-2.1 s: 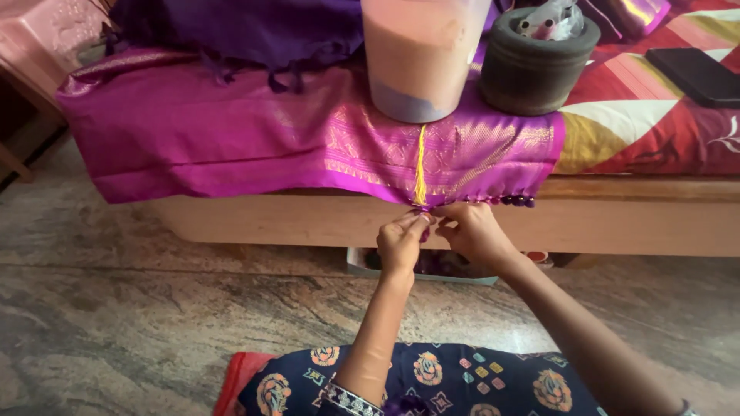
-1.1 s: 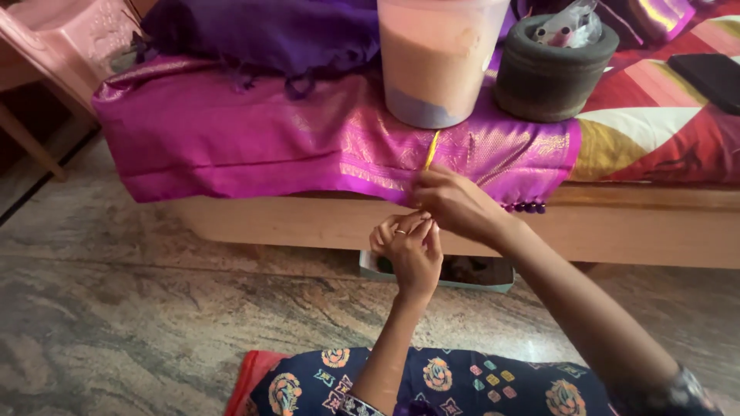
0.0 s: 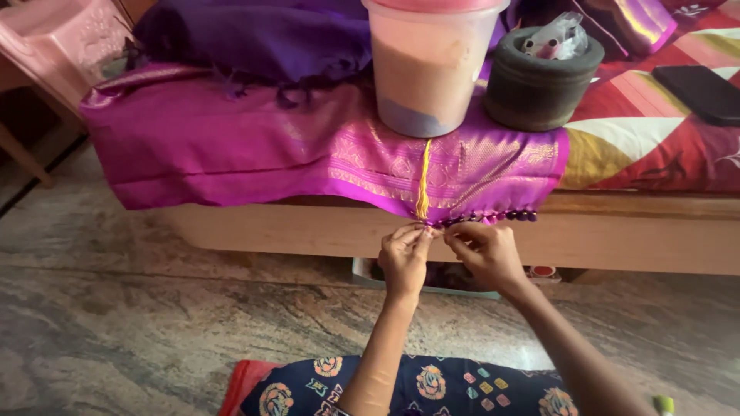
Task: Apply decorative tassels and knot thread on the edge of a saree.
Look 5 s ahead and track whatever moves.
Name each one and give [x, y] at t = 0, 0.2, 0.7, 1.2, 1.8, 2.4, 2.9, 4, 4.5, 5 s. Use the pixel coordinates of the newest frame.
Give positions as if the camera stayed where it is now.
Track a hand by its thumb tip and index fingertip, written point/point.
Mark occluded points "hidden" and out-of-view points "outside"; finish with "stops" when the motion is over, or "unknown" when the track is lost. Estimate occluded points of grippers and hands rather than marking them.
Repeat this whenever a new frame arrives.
purple thread tassel: [430, 230] [428, 239] [427, 240] [427, 227] [430, 227] [426, 227] [431, 237] [438, 239] [442, 239] [443, 233]
right hand: [451, 237]/[449, 231] [468, 240]/[465, 233] [437, 234]/[436, 226] [459, 231]/[437, 218] [441, 226]/[434, 217] [445, 236]/[440, 226] [446, 238]/[446, 233] [453, 226]/[446, 227] [453, 230]/[452, 228] [441, 235]/[447, 221]

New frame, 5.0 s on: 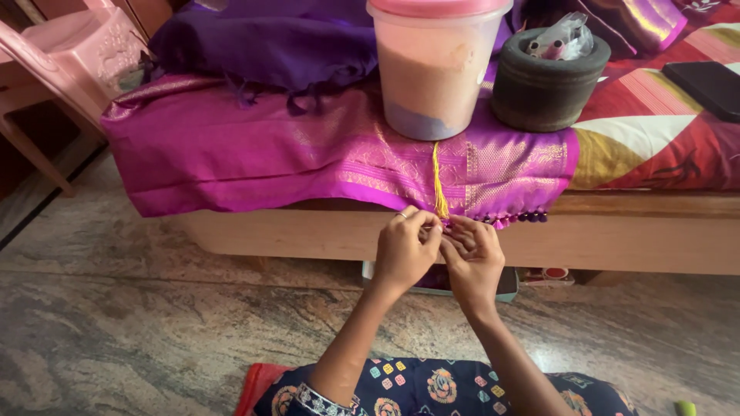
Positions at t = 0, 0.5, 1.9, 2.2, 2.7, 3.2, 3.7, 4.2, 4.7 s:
purple thread tassel: [445, 232] [440, 239] [447, 242] [447, 231] [451, 231] [446, 229] [452, 236] [444, 235] [432, 218]
thin gold thread: [444, 232] [441, 234] [452, 227] [447, 220] [450, 221] [449, 215] [455, 208] [444, 220] hidden
left hand: [440, 223]/[436, 223] [430, 220]/[425, 225] [448, 224]/[445, 219] [442, 220]/[438, 217] [444, 216]/[441, 215] [432, 210]/[426, 213] [446, 202]/[449, 225] [434, 204]/[440, 218] [439, 225]/[427, 208]
right hand: [444, 235]/[449, 221] [454, 234]/[455, 235] [460, 223]/[458, 218] [453, 221]/[454, 215] [457, 225]/[459, 217] [466, 218]/[468, 215] [469, 209]/[468, 209] [458, 216]/[462, 215] outside

